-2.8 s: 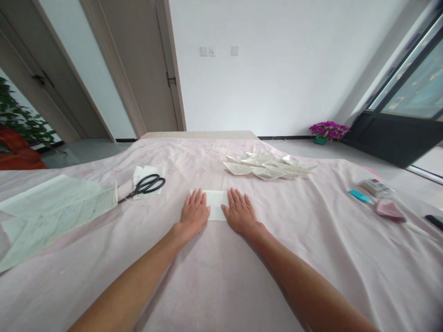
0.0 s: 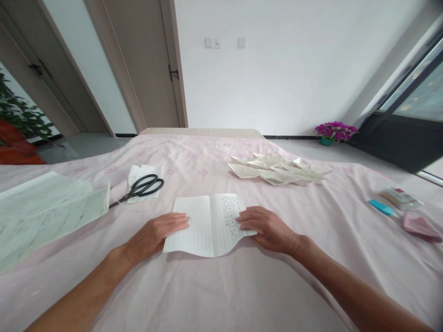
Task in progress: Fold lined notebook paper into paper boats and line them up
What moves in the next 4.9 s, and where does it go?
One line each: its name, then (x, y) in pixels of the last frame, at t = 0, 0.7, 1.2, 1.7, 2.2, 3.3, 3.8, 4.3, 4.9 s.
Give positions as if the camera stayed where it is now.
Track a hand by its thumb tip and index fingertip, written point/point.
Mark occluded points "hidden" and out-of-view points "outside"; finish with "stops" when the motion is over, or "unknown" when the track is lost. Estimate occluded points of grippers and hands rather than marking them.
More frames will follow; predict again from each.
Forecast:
lined notebook paper sheet: (210, 224) (209, 208) (208, 214) stops
left hand: (178, 233)/(190, 228) (179, 209)/(169, 223) (179, 209)/(169, 221) (179, 211)/(169, 219) (178, 211)/(171, 219) (182, 215)/(190, 214) (207, 217)/(200, 204) (193, 221)/(190, 205) (182, 224)/(179, 202)
right hand: (251, 231)/(240, 232) (238, 203)/(241, 210) (239, 204)/(244, 212) (240, 206)/(244, 210) (241, 207)/(246, 212) (238, 210)/(232, 204) (230, 210)/(229, 213) (224, 218)/(226, 201) (242, 216)/(244, 204)

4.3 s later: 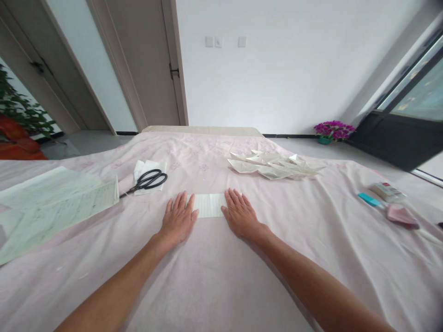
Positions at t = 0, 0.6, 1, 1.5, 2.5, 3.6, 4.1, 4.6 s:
lined notebook paper sheet: (210, 206) (211, 204) (218, 206) (220, 204) (215, 230) (221, 201) (220, 196) (219, 200)
left hand: (196, 211)/(193, 197) (185, 213)/(183, 194) (205, 215)/(210, 189) (207, 210)/(210, 210) (198, 211)/(200, 222) (200, 208)/(202, 211) (199, 206)/(198, 207) (198, 208)/(192, 215)
right hand: (224, 208)/(226, 193) (241, 206)/(243, 196) (246, 207)/(241, 202) (251, 202)/(245, 192) (234, 218)/(225, 216) (239, 209)/(245, 216) (243, 202)/(251, 212) (241, 206)/(252, 214)

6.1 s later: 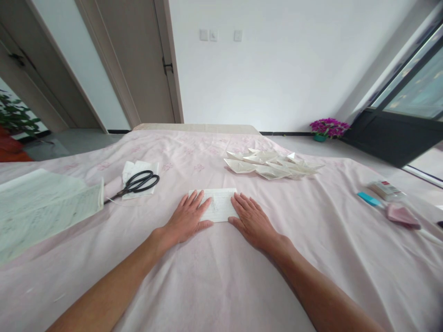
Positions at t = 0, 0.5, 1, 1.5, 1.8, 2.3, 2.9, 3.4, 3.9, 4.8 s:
lined notebook paper sheet: (215, 205) (214, 201) (208, 184) (219, 197) (220, 204) (222, 202) (226, 212) (228, 222) (229, 225) (228, 227)
left hand: (211, 222)/(211, 200) (209, 218)/(217, 212) (197, 196)/(200, 191) (209, 204)/(208, 197) (213, 208)/(210, 198) (212, 207)/(216, 206) (213, 208)/(214, 205) (212, 211)/(214, 209) (208, 214)/(208, 215) (212, 211)/(209, 209)
right hand: (231, 218)/(231, 200) (231, 217)/(225, 212) (238, 206)/(245, 183) (239, 204)/(242, 186) (238, 206)/(238, 190) (236, 205)/(230, 198) (235, 207)/(233, 208) (237, 210)/(234, 208) stops

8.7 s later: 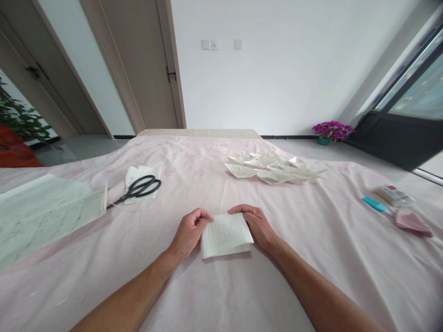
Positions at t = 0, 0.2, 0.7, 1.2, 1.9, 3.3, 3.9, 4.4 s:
lined notebook paper sheet: (226, 234) (226, 234) (226, 234) (226, 235) (226, 235) (226, 236) (223, 231) (225, 222)
left hand: (208, 220)/(211, 221) (208, 220)/(211, 221) (208, 221)/(211, 222) (208, 221)/(210, 222) (207, 222)/(211, 223) (207, 222)/(211, 223) (207, 216)/(209, 216) (205, 224)/(213, 210)
right hand: (243, 218)/(230, 216) (243, 219)/(231, 216) (242, 218)/(231, 216) (242, 218)/(230, 216) (242, 219)/(230, 217) (241, 218)/(230, 217) (233, 217)/(228, 215) (237, 209)/(239, 219)

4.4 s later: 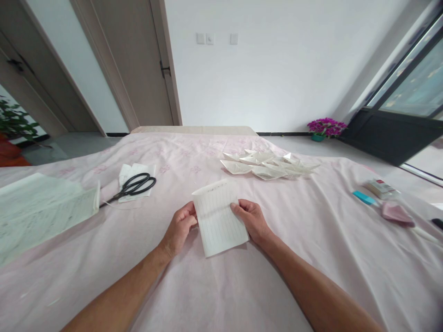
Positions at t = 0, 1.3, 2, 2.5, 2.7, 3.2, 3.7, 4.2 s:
lined notebook paper sheet: (220, 218) (216, 231) (215, 230) (213, 201) (208, 202) (206, 198) (205, 197) (202, 194)
left hand: (200, 220)/(209, 206) (193, 226)/(209, 218) (189, 228)/(196, 221) (194, 210)/(191, 216) (193, 207)/(190, 214) (188, 210)/(186, 213) (187, 218)/(194, 215) (186, 218)/(192, 215)
right hand: (232, 205)/(234, 214) (228, 220)/(218, 217) (240, 220)/(228, 216) (246, 211)/(227, 203) (235, 222)/(213, 208) (217, 220)/(207, 217) (213, 204)/(219, 214) (215, 201)/(220, 209)

